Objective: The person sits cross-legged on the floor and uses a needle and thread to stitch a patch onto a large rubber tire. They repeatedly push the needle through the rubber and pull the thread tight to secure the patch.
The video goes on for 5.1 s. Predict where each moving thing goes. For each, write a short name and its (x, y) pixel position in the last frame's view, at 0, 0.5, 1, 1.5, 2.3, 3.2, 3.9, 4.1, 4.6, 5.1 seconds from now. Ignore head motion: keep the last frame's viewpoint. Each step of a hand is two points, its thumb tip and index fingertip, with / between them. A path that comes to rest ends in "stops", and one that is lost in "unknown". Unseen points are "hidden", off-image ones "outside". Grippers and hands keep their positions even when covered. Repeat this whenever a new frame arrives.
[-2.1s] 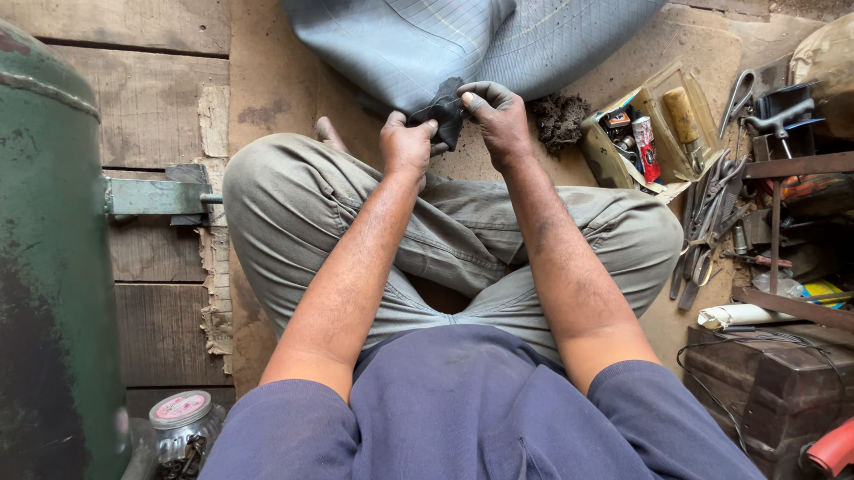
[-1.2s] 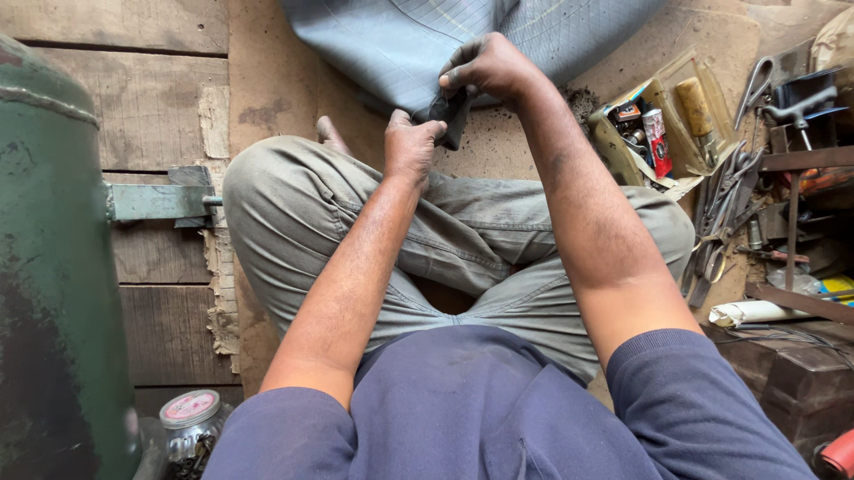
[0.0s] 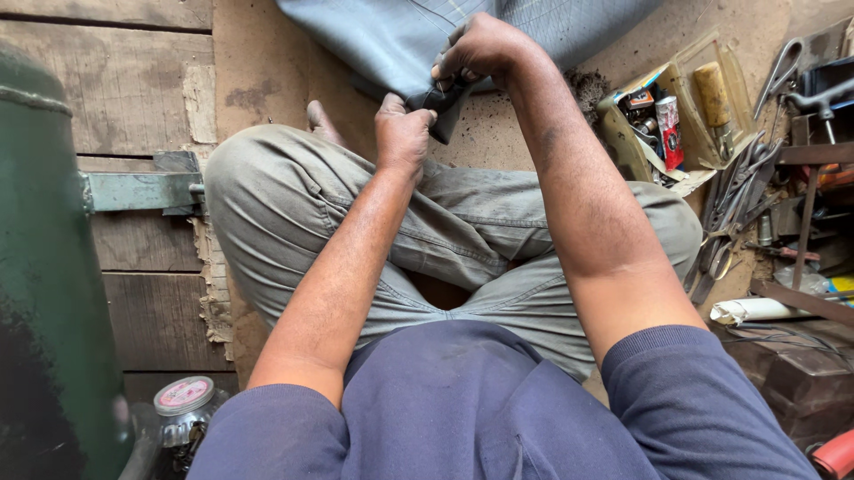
gray rubber inner tube with dark patch: (440, 33) (436, 29) (441, 31) (461, 36) (467, 28) (466, 26) (471, 37) (471, 36) stops
sewing needle with thread: hidden hidden (430, 95) (447, 99) (476, 104) (652, 94) (744, 90) (770, 86) hidden hidden
left hand: (433, 112)/(426, 99) (431, 108)/(424, 99) (434, 110)/(427, 100) (435, 112)/(424, 103) (439, 117)/(425, 103) (438, 113)/(416, 106) (429, 91)/(421, 94) (425, 78)/(422, 76) (455, 62)/(456, 31) (442, 46)/(454, 15)
right hand: (437, 74)/(440, 64) (437, 78)/(439, 67) (441, 86)/(443, 78) (459, 92)/(472, 92) (483, 113)/(484, 113) (686, 96)/(655, 102) (751, 105)/(706, 108) (775, 104)/(726, 113) (574, 91)/(580, 91) (444, 99)/(446, 97)

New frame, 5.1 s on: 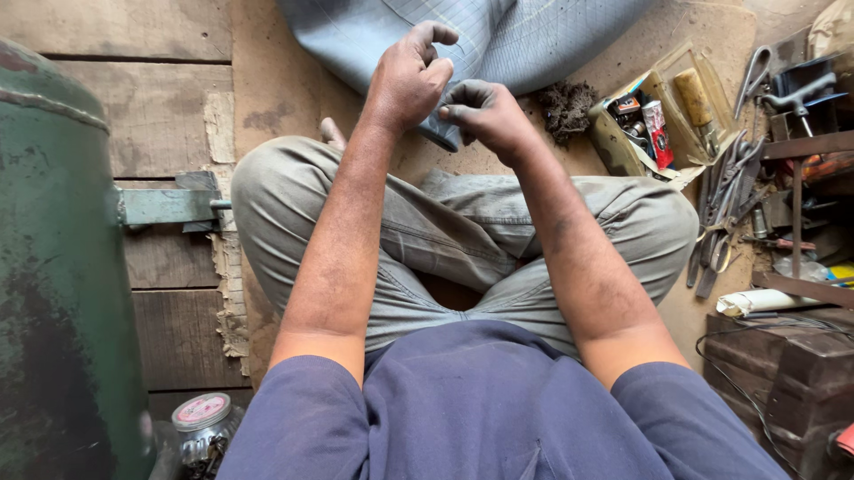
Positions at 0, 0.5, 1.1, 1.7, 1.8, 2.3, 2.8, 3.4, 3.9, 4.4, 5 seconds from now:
gray rubber inner tube with dark patch: (464, 40) (444, 20) (446, 20) (453, 36) (452, 33) (446, 26) (459, 27) (459, 32) stops
sewing needle with thread: hidden hidden hidden hidden hidden hidden hidden (729, 78) (654, 91) (545, 93) (469, 94)
left hand: (436, 63)/(444, 37) (417, 110)/(403, 112) (423, 114)/(417, 110) (407, 95)/(400, 88) (406, 90)/(398, 83) (401, 87)/(394, 81) (413, 93)/(407, 93) (424, 98)/(412, 99) (455, 120)/(406, 103) (450, 122)/(415, 99) (445, 119)/(434, 106)
right hand: (441, 109)/(443, 107) (417, 49)/(419, 51) (419, 55)/(424, 49) (500, 97)/(494, 88) (489, 99)/(485, 85) (465, 122)/(463, 126) (516, 63)/(509, 71) (715, 78)/(695, 98) (645, 94)/(622, 120) (550, 110)/(552, 107) (481, 100)/(477, 94)

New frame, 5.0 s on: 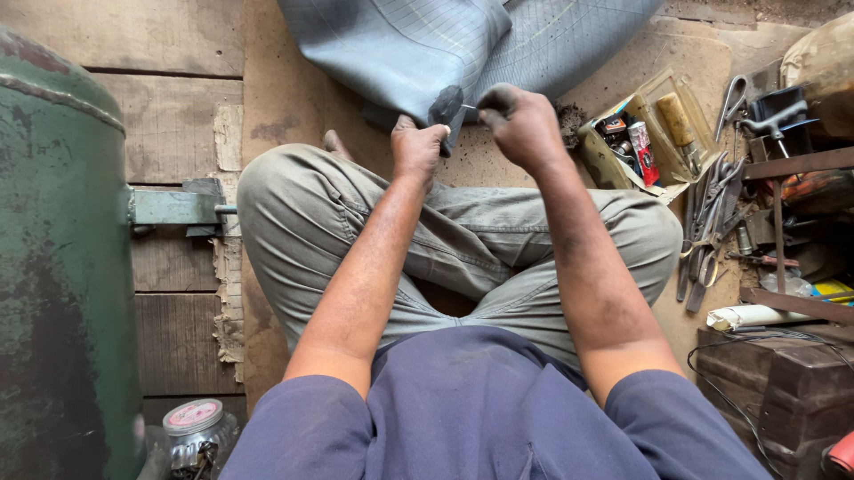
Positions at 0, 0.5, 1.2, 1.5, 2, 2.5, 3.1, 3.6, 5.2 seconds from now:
sewing needle with thread: (470, 107) hidden hidden hidden (451, 110) (443, 122) (446, 124) (443, 119) hidden
left hand: (446, 130)/(436, 119) (449, 124)/(429, 118) (437, 127)/(428, 123) (437, 127)/(426, 120) (438, 126)/(430, 126) (424, 107)/(428, 122) stops
right hand: (481, 112)/(477, 107) (465, 92)/(460, 94) (464, 89)/(457, 92) (465, 92)/(456, 92) (461, 114)/(461, 112) (452, 127)/(450, 125) (452, 131)/(451, 127) (450, 124)/(448, 120) (452, 54)/(453, 59)

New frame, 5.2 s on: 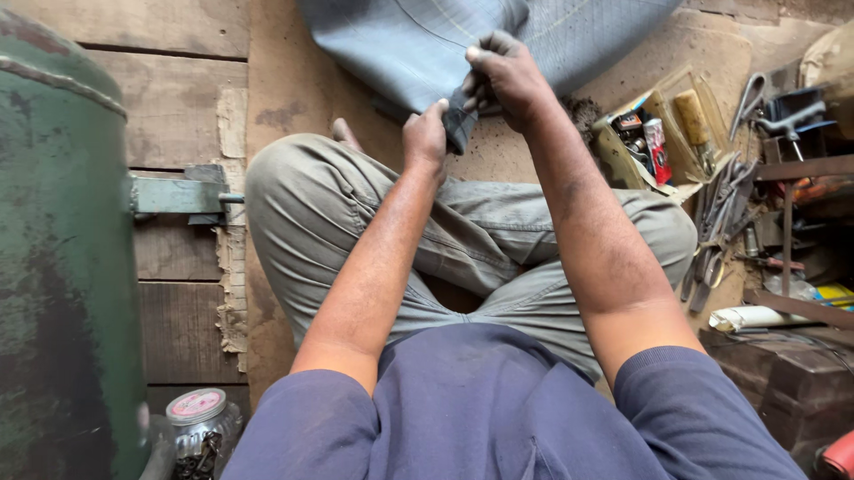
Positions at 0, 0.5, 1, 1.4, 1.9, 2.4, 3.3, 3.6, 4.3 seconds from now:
gray rubber inner tube with dark patch: (464, 43) (477, 53) (476, 56) (477, 52) (479, 50) (481, 47) (475, 36) stops
left hand: (444, 100)/(446, 111) (444, 114)/(443, 121) (445, 109)/(445, 121) (442, 104)/(443, 113) (445, 107)/(447, 114) (445, 104)/(446, 115) (451, 92)/(451, 98) (461, 91)/(449, 105) (447, 82)/(454, 115)

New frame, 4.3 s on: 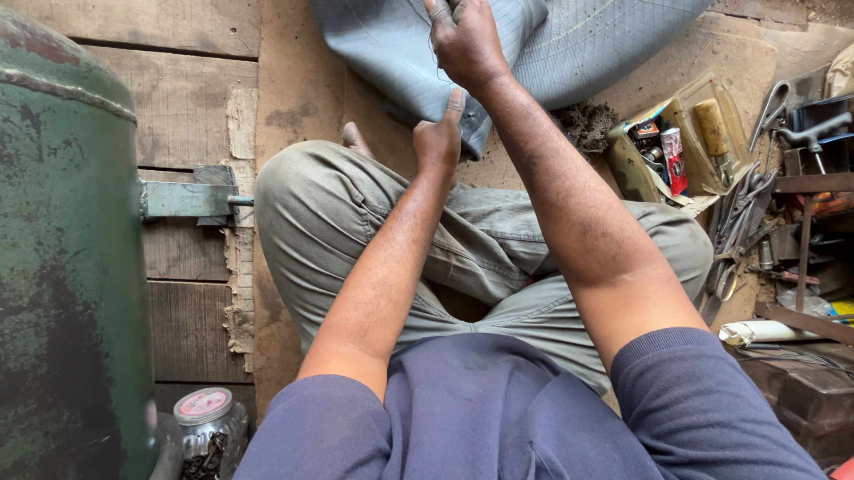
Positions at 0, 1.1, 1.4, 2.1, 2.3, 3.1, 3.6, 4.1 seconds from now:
sewing needle with thread: hidden hidden hidden (474, 138) (468, 136) (468, 98) hidden hidden
left hand: (459, 92)/(464, 124) (453, 102)/(447, 120) (449, 106)/(446, 121) (449, 101)/(449, 126) (448, 99)/(447, 123) (449, 98)/(450, 121) (438, 97)/(447, 114) (442, 102)/(449, 118)
right hand: outside/(431, 26) (720, 34)/(725, 23) outside (478, 143)/(482, 140) (473, 141)/(478, 138) (467, 104)/(471, 95) (455, 104)/(453, 93) (455, 103)/(452, 93)

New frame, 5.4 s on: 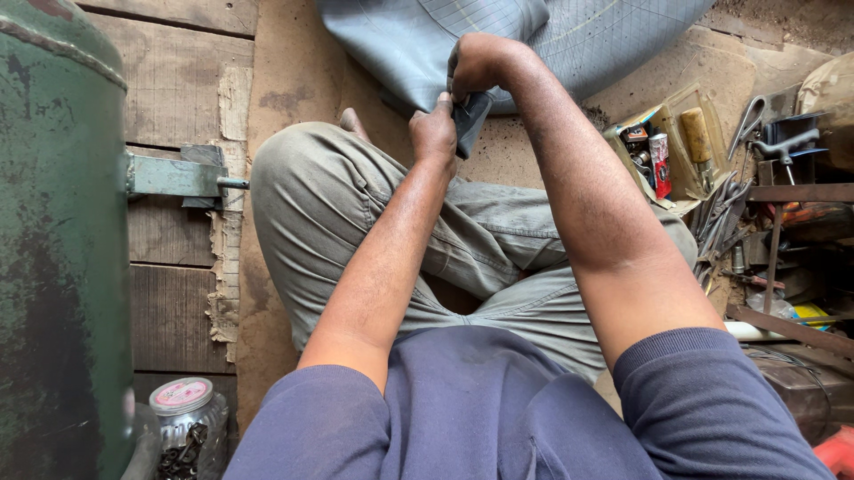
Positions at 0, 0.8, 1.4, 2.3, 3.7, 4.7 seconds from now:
gray rubber inner tube with dark patch: (494, 29) (496, 28) (499, 27) (500, 39) (498, 48) (497, 51)
left hand: (445, 93)/(448, 106) (447, 93)/(449, 108) (448, 93)/(449, 107) (447, 91)/(447, 110) (453, 106)/(440, 115) (467, 98)/(447, 102)
right hand: (462, 101)/(462, 87) (462, 101)/(460, 86) (467, 104)/(466, 89) (470, 127)/(480, 127) outside (472, 157)/(473, 145)

